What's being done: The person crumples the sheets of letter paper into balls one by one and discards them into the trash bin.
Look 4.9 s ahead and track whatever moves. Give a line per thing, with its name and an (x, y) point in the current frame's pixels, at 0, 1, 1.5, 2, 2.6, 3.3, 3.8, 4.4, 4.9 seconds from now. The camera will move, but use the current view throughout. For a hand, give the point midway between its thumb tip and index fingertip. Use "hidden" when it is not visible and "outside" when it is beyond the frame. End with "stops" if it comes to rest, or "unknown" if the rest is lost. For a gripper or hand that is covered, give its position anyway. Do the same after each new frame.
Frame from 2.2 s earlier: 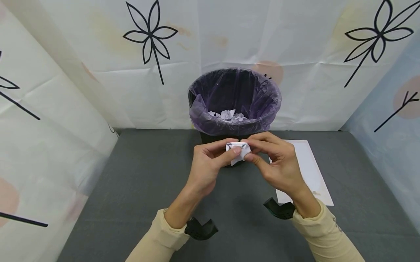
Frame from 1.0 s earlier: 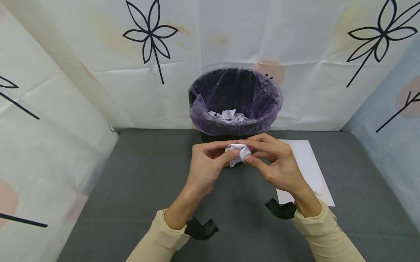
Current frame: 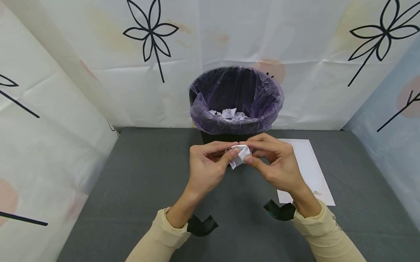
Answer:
right hand: (242, 152) (251, 148) (250, 152) (247, 150) (248, 149) (241, 153) (242, 160) (244, 157) (242, 153)

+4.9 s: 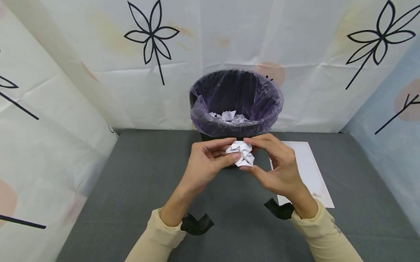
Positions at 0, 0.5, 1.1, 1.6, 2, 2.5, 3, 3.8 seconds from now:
crumpled white paper ball: (241, 154) (245, 147) (246, 149) (243, 149) (242, 149) (244, 151) (241, 146) (238, 78)
left hand: (237, 149) (240, 152) (242, 155) (239, 149) (241, 152) (243, 155) (239, 148) (232, 81)
right hand: (243, 155) (248, 147) (251, 152) (250, 152) (249, 151) (250, 152) (245, 147) (243, 82)

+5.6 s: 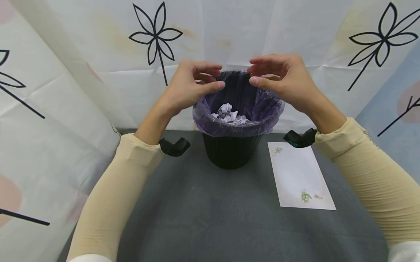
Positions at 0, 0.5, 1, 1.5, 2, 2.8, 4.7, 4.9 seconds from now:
floral letter paper sheet: (301, 175) (301, 175) (301, 175) (301, 175) (301, 175) (302, 174) (310, 153) (306, 154)
left hand: (223, 75) (216, 113) (225, 146) (241, 169) (264, 184) (282, 188) (274, 169) (264, 167)
right hand: (249, 71) (262, 110) (272, 147) (297, 163) (321, 170) (320, 171) unknown

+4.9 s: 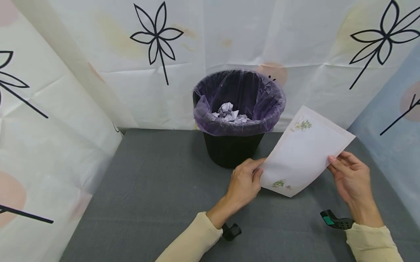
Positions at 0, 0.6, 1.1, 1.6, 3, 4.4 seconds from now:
floral letter paper sheet: (304, 152) (276, 157) (256, 163) (251, 153) (252, 141) (254, 148)
left hand: (264, 165) (234, 159) (212, 150) (200, 154) (208, 149) (229, 155)
right hand: (331, 154) (322, 150) (302, 151) (296, 149) (298, 154) (269, 150)

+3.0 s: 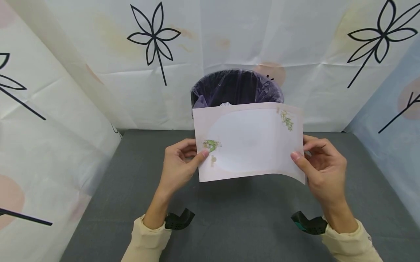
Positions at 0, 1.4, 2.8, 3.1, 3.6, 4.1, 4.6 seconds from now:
floral letter paper sheet: (249, 141) (251, 149) (252, 147) (252, 148) (249, 150) (248, 158) (244, 153)
left hand: (206, 149) (227, 155) (240, 147) (240, 147) (235, 147) (235, 155) (231, 152)
right hand: (296, 154) (267, 150) (269, 142) (262, 145) (262, 148) (261, 153) (264, 171)

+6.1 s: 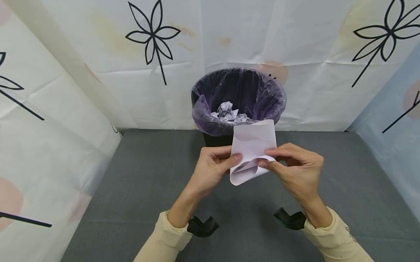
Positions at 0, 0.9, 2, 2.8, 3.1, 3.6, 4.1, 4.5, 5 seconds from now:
floral letter paper sheet: (253, 151) (261, 142) (260, 151) (254, 152) (251, 151) (251, 150) (249, 146) (249, 146) (253, 145)
left hand: (242, 154) (250, 149) (251, 154) (249, 151) (249, 150) (250, 149) (239, 136) (244, 140) (249, 142)
right hand: (265, 159) (270, 153) (274, 147) (265, 152) (263, 154) (263, 160) (264, 150) (257, 149) (258, 153)

